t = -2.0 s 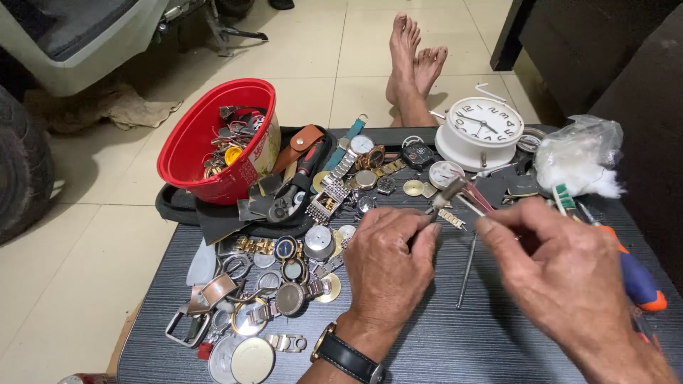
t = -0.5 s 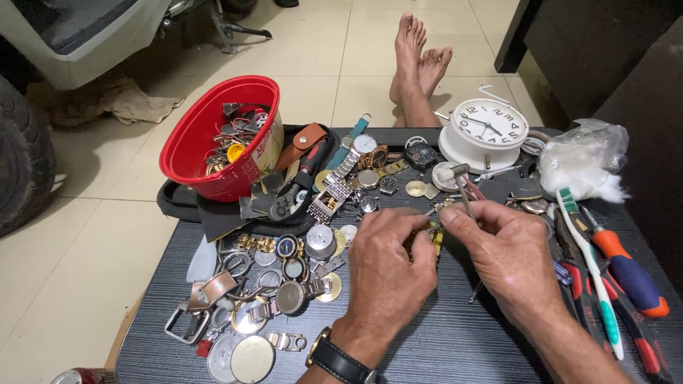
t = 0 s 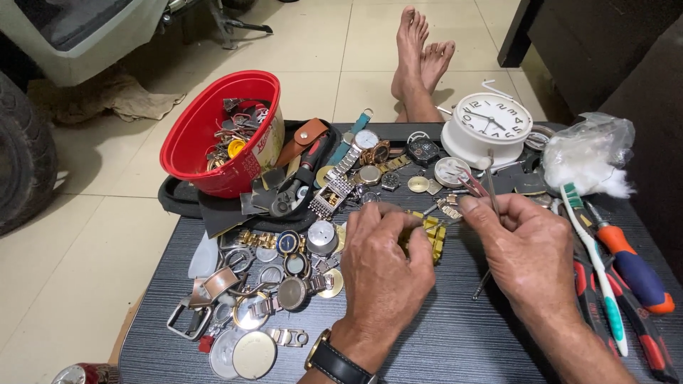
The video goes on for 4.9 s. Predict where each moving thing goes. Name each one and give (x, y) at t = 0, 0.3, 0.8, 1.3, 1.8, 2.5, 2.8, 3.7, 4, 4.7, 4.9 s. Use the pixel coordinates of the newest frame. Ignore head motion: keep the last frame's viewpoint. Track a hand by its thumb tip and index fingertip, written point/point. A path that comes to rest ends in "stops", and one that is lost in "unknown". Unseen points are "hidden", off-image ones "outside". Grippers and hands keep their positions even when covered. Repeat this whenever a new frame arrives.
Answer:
small watchmaker's hammer: (491, 188) (489, 187) (492, 189) (502, 187) (499, 190) (502, 208) (511, 206) (503, 202) (499, 203) (495, 199) (491, 199)
left hand: (416, 233)/(418, 229) (419, 234)/(420, 234) (420, 233)/(420, 233) (422, 234)/(422, 233) (420, 235)/(421, 234) (423, 234)/(419, 232) (425, 233)/(422, 227) (425, 233)/(426, 229) (428, 235)/(431, 227) (412, 219)/(411, 214) (407, 226)/(410, 218)
right hand: (469, 208)/(471, 220) (470, 207)/(475, 218) (471, 209)/(470, 218) (476, 207)/(475, 216) (474, 212)/(476, 221) (470, 229)/(473, 232) (475, 227)/(477, 230) (468, 230)/(473, 228) (463, 230)/(471, 229) (476, 211)/(472, 219) (464, 222)/(464, 212)

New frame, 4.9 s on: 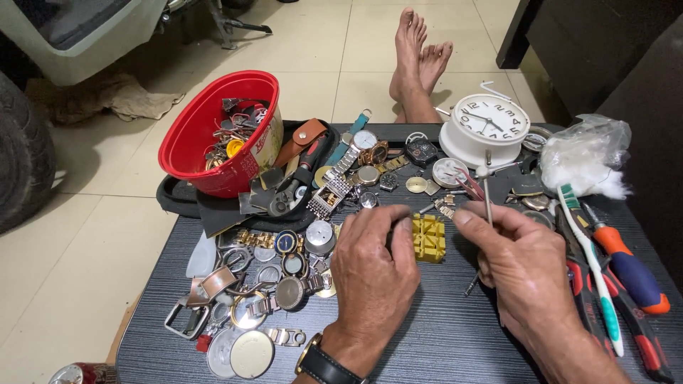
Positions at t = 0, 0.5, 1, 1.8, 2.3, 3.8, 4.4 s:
small watchmaker's hammer: (488, 198) (463, 211) (460, 212) (459, 212) (461, 211) (470, 199) (468, 200)
short metal watch band piece: (447, 212) (425, 227) (424, 230) (425, 231) (417, 238) (429, 232) (430, 231)
left hand: (405, 225)/(408, 217) (409, 241)/(400, 208) (408, 246)/(399, 210) (405, 245)/(392, 208) (404, 259)/(384, 224) (410, 243)/(408, 229) (410, 243)/(409, 230)
right hand: (462, 221)/(461, 212) (437, 240)/(457, 217) (437, 238)/(448, 236) (437, 238)/(448, 234) (439, 238)/(450, 236) (452, 220)/(449, 228) (452, 220)/(449, 226)

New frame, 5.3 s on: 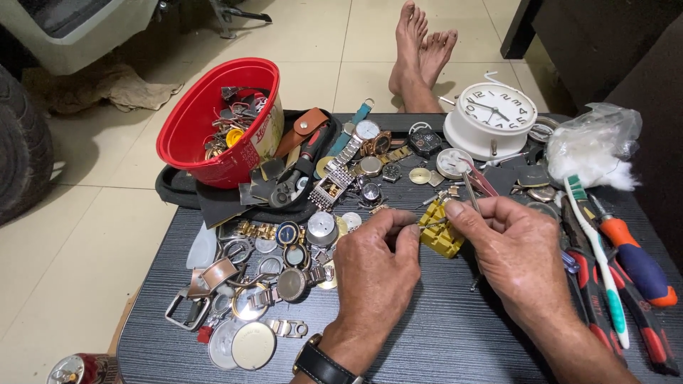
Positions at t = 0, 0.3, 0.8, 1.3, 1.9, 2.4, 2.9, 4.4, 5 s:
small watchmaker's hammer: (471, 191) (468, 192) (465, 192) (468, 191) (465, 192) (448, 196) (488, 187) (483, 188) (492, 186)
short metal watch band piece: (433, 223) (432, 224) (432, 224) (433, 222) (431, 223) hidden hidden (440, 222) (447, 227)
left hand: (412, 234)/(416, 228) (412, 233)/(416, 228) (414, 234)/(416, 226) (414, 234)/(416, 225) (414, 232)/(417, 226) (428, 233)/(427, 217) (411, 231)/(416, 214) (420, 238)/(421, 230) (420, 238)/(425, 233)
right hand: (453, 212)/(454, 221) (451, 214)/(452, 222) (448, 213)/(450, 223) (451, 211)/(450, 221) (448, 213)/(453, 223) (442, 216)/(452, 222) (466, 205)/(470, 217) (465, 210)/(464, 215) (473, 204)/(471, 211)

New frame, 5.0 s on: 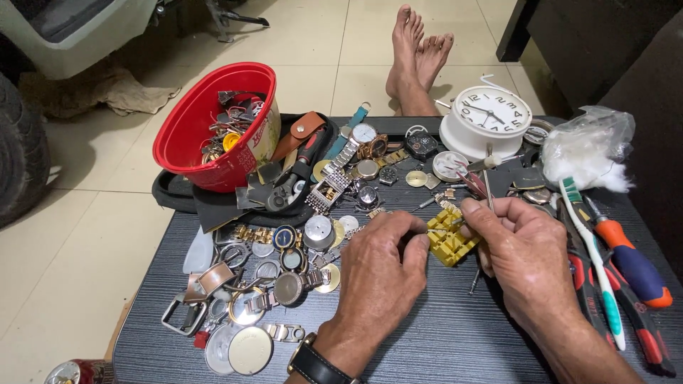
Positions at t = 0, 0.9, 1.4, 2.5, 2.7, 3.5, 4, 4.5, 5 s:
left hand: (418, 242)/(423, 237) (421, 239)/(425, 235) (421, 238)/(426, 235) (421, 240)/(429, 230) (420, 240)/(429, 230) (422, 241)/(431, 231) (449, 235)/(448, 227) stops
right hand: (470, 207)/(469, 215) (472, 211)/(470, 217) (470, 213)/(468, 219) (474, 207)/(470, 216) (474, 207)/(470, 218) (474, 213)/(474, 220) (465, 214)/(471, 222) (455, 219)/(460, 218) (508, 217)/(501, 213)

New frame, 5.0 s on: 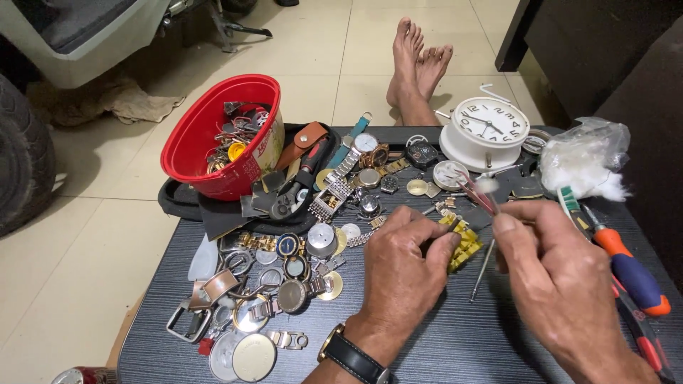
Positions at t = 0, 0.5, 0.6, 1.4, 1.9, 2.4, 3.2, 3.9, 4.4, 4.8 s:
small watchmaker's hammer: (493, 205) (516, 202) (494, 219) (488, 207) (506, 202) (509, 199) (515, 195) (502, 198) (463, 213) (479, 205)
yellow watch band holder block: (461, 243) (460, 242) (462, 241) (461, 239) (460, 241) (458, 241) (459, 240) (450, 235) stops
left hand: (451, 241)/(448, 241) (448, 239)/(444, 246) (450, 239)/(445, 244) (449, 238)/(445, 243) (447, 239)/(444, 243) (445, 241)/(443, 243) (448, 239)/(442, 244) (430, 243)/(432, 217) (429, 241)/(432, 230) (430, 239)/(434, 228)
right hand: (507, 226)/(501, 222) (526, 234)/(523, 239) (513, 249)/(512, 251) (510, 240)/(501, 233) (525, 239)/(516, 224) (520, 232)/(515, 225) (523, 221)/(514, 227) (482, 218)/(476, 230) (462, 242)/(459, 244) (466, 235)/(461, 238)

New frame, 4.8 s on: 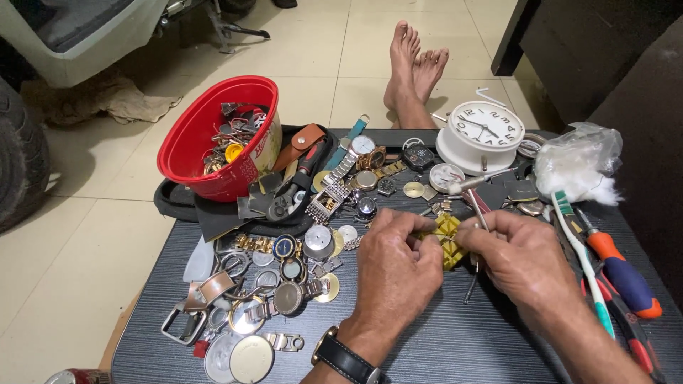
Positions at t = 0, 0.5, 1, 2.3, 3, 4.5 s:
small watchmaker's hammer: (477, 208) (484, 222) (468, 219) (486, 229) (491, 219) (507, 210)
short metal watch band piece: (437, 232) (431, 230) hidden hidden (445, 218) (446, 224)
left hand: (428, 243)/(433, 231) (414, 240)/(417, 220) (415, 242)/(422, 214) (417, 227)/(411, 209) (431, 234)/(429, 225) (430, 233)/(431, 234)
right hand: (464, 238)/(459, 241) (464, 252)/(464, 226) (449, 247)/(446, 226) (478, 241)/(479, 251) (464, 232)/(465, 225) (480, 209)/(470, 222)

